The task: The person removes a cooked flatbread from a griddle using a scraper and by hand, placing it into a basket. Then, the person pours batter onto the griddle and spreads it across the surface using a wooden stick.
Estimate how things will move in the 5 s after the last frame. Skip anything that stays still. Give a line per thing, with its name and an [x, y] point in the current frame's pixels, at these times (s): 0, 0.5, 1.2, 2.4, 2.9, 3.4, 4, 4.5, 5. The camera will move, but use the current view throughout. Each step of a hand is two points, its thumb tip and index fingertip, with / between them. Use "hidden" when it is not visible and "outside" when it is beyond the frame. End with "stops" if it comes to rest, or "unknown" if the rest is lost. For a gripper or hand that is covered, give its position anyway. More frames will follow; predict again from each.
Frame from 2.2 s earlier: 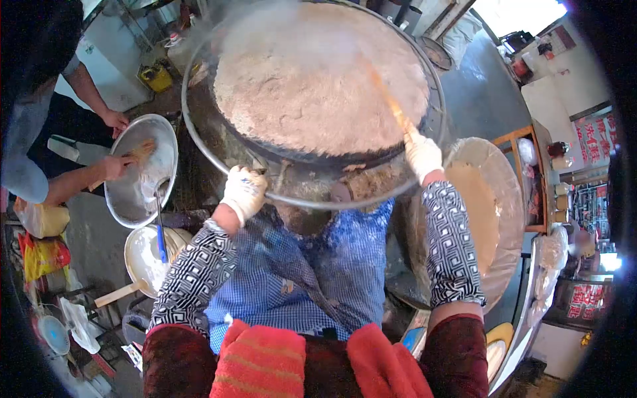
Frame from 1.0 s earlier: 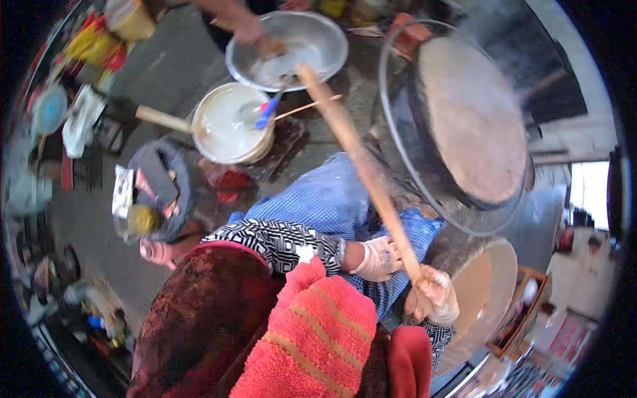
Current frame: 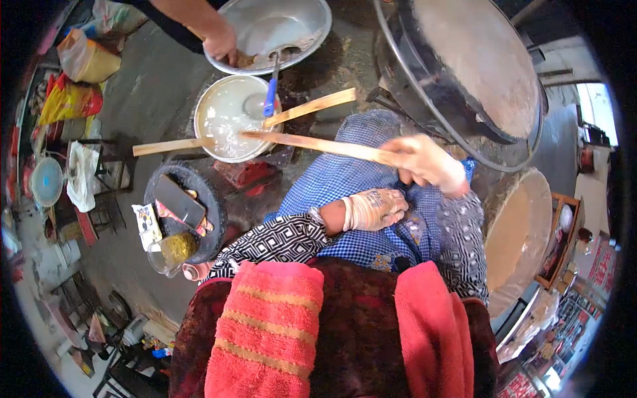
round rotating griddle with metal ring: [473, 62] [473, 62] [487, 58] [484, 57] [471, 60] [482, 62] [475, 55] stops
tapered wooden spreading stick: [333, 147] [344, 88] [480, 125] [444, 91] [526, 94] [483, 141] [337, 185] [281, 137] [281, 137]
long flat wooden scraper stick: [311, 106] [311, 106] [311, 106] [311, 106] [311, 106] [311, 106] [311, 106] [294, 92] [435, 136]
left hand: [400, 217]/[404, 210] [429, 167]/[428, 159] [458, 160]/[464, 142] [416, 107]/[424, 93] [374, 54]/[372, 49] [397, 78]/[395, 72] [409, 218]/[404, 208] [404, 208]/[409, 194] [415, 132]/[412, 126]
right hand: [382, 158]/[379, 159] [436, 219]/[425, 200] [493, 180]/[495, 170] [476, 163]/[476, 153] [529, 132]/[531, 127] [494, 203]/[498, 189] [421, 233]/[405, 223] [276, 106]/[279, 97] [532, 215]/[534, 212]

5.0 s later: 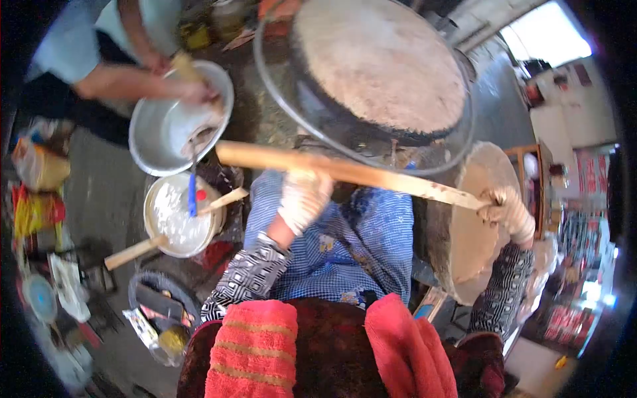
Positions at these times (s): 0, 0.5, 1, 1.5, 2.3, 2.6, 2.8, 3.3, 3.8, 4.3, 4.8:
round rotating griddle with metal ring: [380, 68] [392, 65] [385, 65] [385, 65] [385, 65] [385, 65] [385, 65] [391, 73] [406, 77] [406, 77] [388, 64]
long flat wooden scraper stick: [353, 173] [462, 146] [452, 176] [395, 99] [434, 141] [378, 103] [326, 103] [402, 105] [436, 168] [364, 120] [339, 104]
left hand: [327, 183]/[324, 177] [332, 148]/[323, 141] [457, 182]/[470, 158] [390, 81]/[392, 61] [434, 135]/[445, 115] [373, 89]/[381, 63] [312, 83]/[315, 53] [344, 159]/[339, 146] [434, 167]/[448, 146] [358, 107]/[367, 86] [293, 118]/[286, 110]
right hand: [475, 211]/[477, 206] [449, 244]/[449, 231] [441, 250]/[443, 236] [425, 144]/[414, 135] [433, 197]/[425, 187] [401, 159]/[391, 146] [361, 163]/[357, 144] [404, 207]/[407, 188] [438, 228]/[432, 215] [385, 183]/[379, 167] [372, 160]/[359, 151]

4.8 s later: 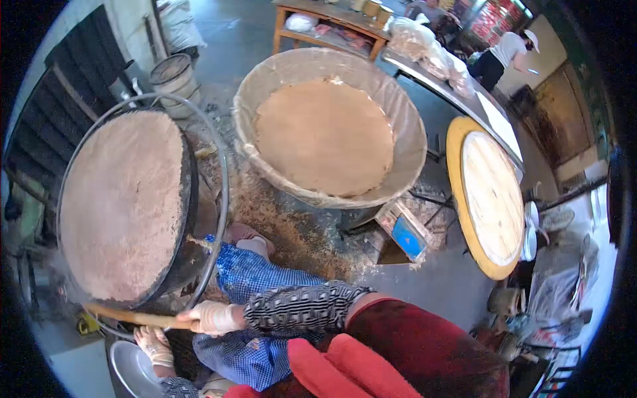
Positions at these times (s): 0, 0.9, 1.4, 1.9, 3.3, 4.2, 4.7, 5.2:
long flat wooden scraper stick: [139, 318] [206, 225] [135, 270] [200, 199] [184, 258] [149, 298] [185, 191] [183, 126]
left hand: [156, 326]/[151, 325] [193, 216]/[182, 183] [122, 265]/[109, 248] [199, 211]/[173, 177] [188, 260]/[161, 231] [206, 299]/[183, 292] [208, 216]/[188, 200] [183, 124]/[164, 110]
right hand: [189, 301]/[183, 304] [254, 267]/[244, 266] [175, 288]/[168, 279] [256, 265]/[249, 246] [254, 293]/[243, 283] [226, 313]/[212, 301] [265, 257]/[255, 241] [224, 149]/[219, 141]

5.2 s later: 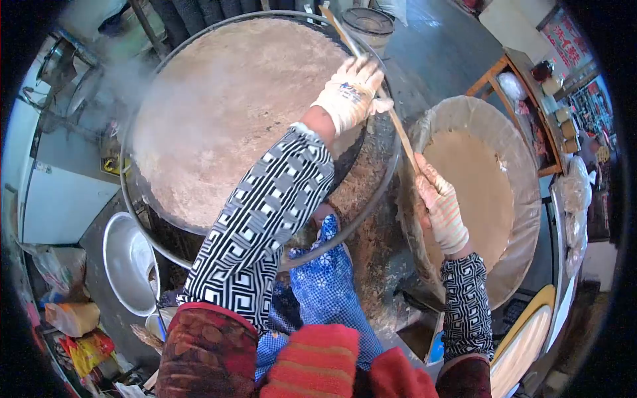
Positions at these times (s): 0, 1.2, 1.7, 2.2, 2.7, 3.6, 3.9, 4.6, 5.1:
long flat wooden scraper stick: [388, 107] [234, 221] [190, 246] [342, 235] [245, 243] [188, 240] [287, 262] [375, 171] [267, 205]
left hand: [385, 102]/[374, 68] [204, 266]/[191, 249] [267, 280]/[255, 263] [331, 232]/[342, 189] [232, 220]/[225, 189] [260, 277]/[244, 258] [297, 287]/[282, 246] [375, 179]/[370, 134] [274, 217]/[256, 170]
right hand: [419, 179]/[414, 160] [277, 283]/[273, 259] [254, 302]/[249, 281] [360, 328]/[355, 304] [298, 315]/[289, 292] [247, 298]/[244, 274] [322, 341]/[321, 318] [395, 241]/[390, 220] [309, 270]/[303, 249]

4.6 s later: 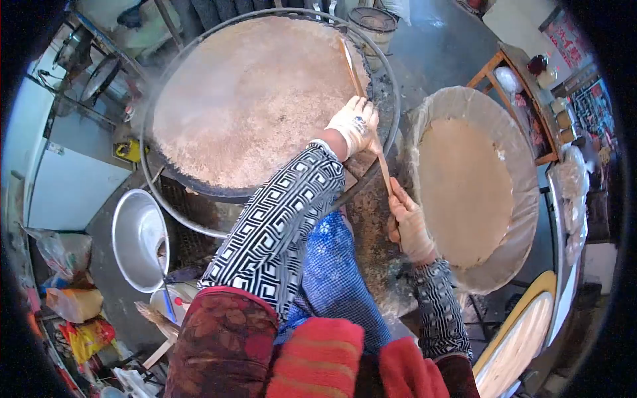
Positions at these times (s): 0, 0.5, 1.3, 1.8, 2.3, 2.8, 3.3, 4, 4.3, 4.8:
long flat wooden scraper stick: [375, 141] [280, 168] [297, 159] [353, 189] [274, 145] [257, 191] [245, 172] [201, 208] [270, 195] [285, 153]
left hand: [376, 151]/[371, 112] [285, 181]/[270, 140] [257, 237]/[243, 230] [347, 189]/[350, 147] [266, 132]/[264, 111] [256, 199]/[244, 154] [236, 156]/[233, 126] [261, 236]/[254, 231] [281, 247]/[266, 217] [281, 148]/[283, 115]
right hand: [394, 201]/[390, 185] [316, 226]/[311, 209] [308, 217]/[305, 200] [368, 285]/[367, 264] [316, 215]/[304, 200] [300, 286]/[303, 260] [278, 237]/[274, 217] [259, 268]/[254, 247] [322, 292]/[322, 268] [302, 225]/[302, 207]

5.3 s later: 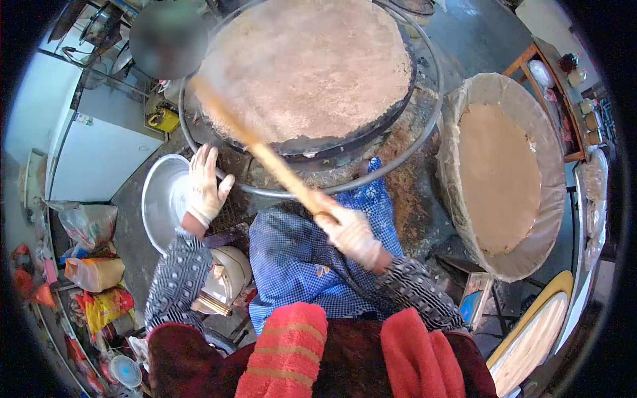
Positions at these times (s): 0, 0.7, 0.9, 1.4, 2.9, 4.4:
long flat wooden scraper stick: [261, 151] [401, 167] [373, 157] [338, 108] [264, 169] [209, 331]
left hand: [235, 177]/[219, 148] [392, 189]/[400, 140] [366, 164]/[375, 124] [247, 168]/[234, 148] [254, 173]/[239, 143] [343, 278]/[341, 263]
right hand: [317, 216]/[313, 193] [397, 271]/[403, 250] [385, 245]/[380, 228] [367, 195]/[365, 177] [332, 222]/[327, 200] [222, 333]/[217, 323]

